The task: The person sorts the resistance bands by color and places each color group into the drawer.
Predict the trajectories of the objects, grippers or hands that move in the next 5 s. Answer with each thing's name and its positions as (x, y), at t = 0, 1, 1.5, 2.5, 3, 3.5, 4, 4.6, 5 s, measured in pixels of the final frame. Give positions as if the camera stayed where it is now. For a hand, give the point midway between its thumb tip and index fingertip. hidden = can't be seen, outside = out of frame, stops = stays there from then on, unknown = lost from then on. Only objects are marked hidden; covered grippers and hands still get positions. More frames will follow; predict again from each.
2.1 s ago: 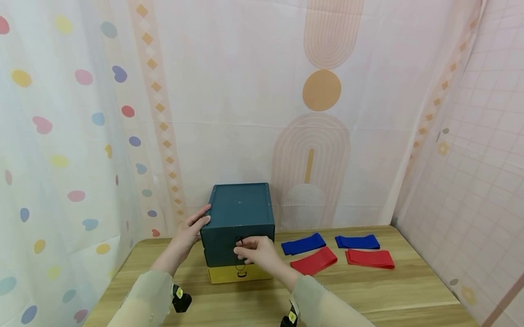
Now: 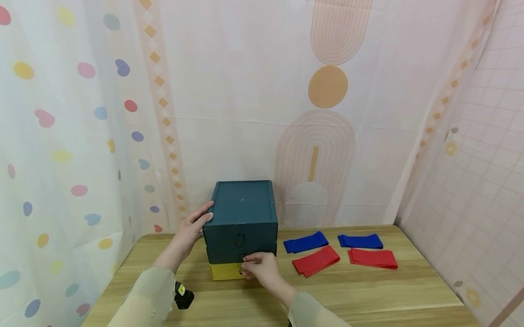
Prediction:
teal plastic drawer: (239, 258) (241, 260) (241, 271) (239, 276) stops
right hand: (231, 261) (231, 277) (231, 294) (230, 304) (230, 305) (230, 306) (242, 306) (293, 268) (308, 242)

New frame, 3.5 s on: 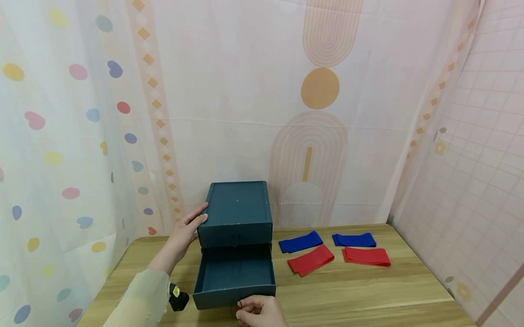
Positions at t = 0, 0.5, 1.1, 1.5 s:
right hand: (225, 307) (238, 307) (288, 267) (303, 242)

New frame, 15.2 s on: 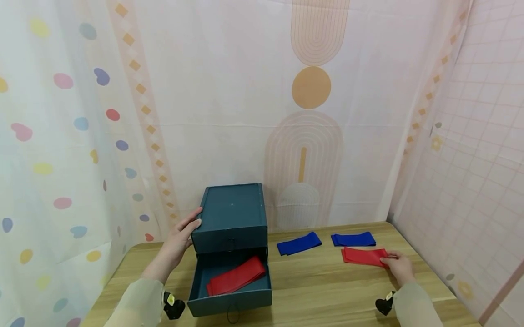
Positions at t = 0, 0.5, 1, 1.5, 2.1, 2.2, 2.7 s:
red resistance band: (366, 257) (363, 257) (358, 255) (352, 250) (344, 238) (341, 238) (323, 234)
right hand: (370, 254) (366, 253) (358, 247) (352, 237) (342, 226) (340, 224) (323, 220)

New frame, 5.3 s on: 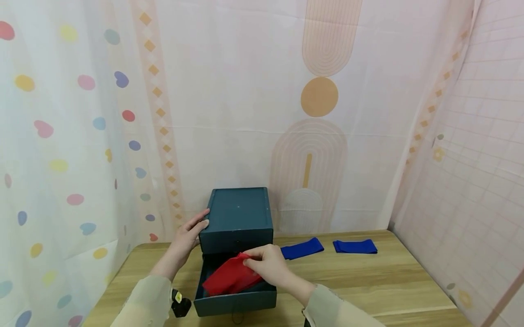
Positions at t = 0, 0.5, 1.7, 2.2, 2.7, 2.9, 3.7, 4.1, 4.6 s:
red resistance band: (230, 276) (237, 280) (244, 278) stops
right hand: (230, 257) (238, 269) (253, 271) (248, 304) (236, 314) (231, 315) (226, 314) (226, 314) (225, 307)

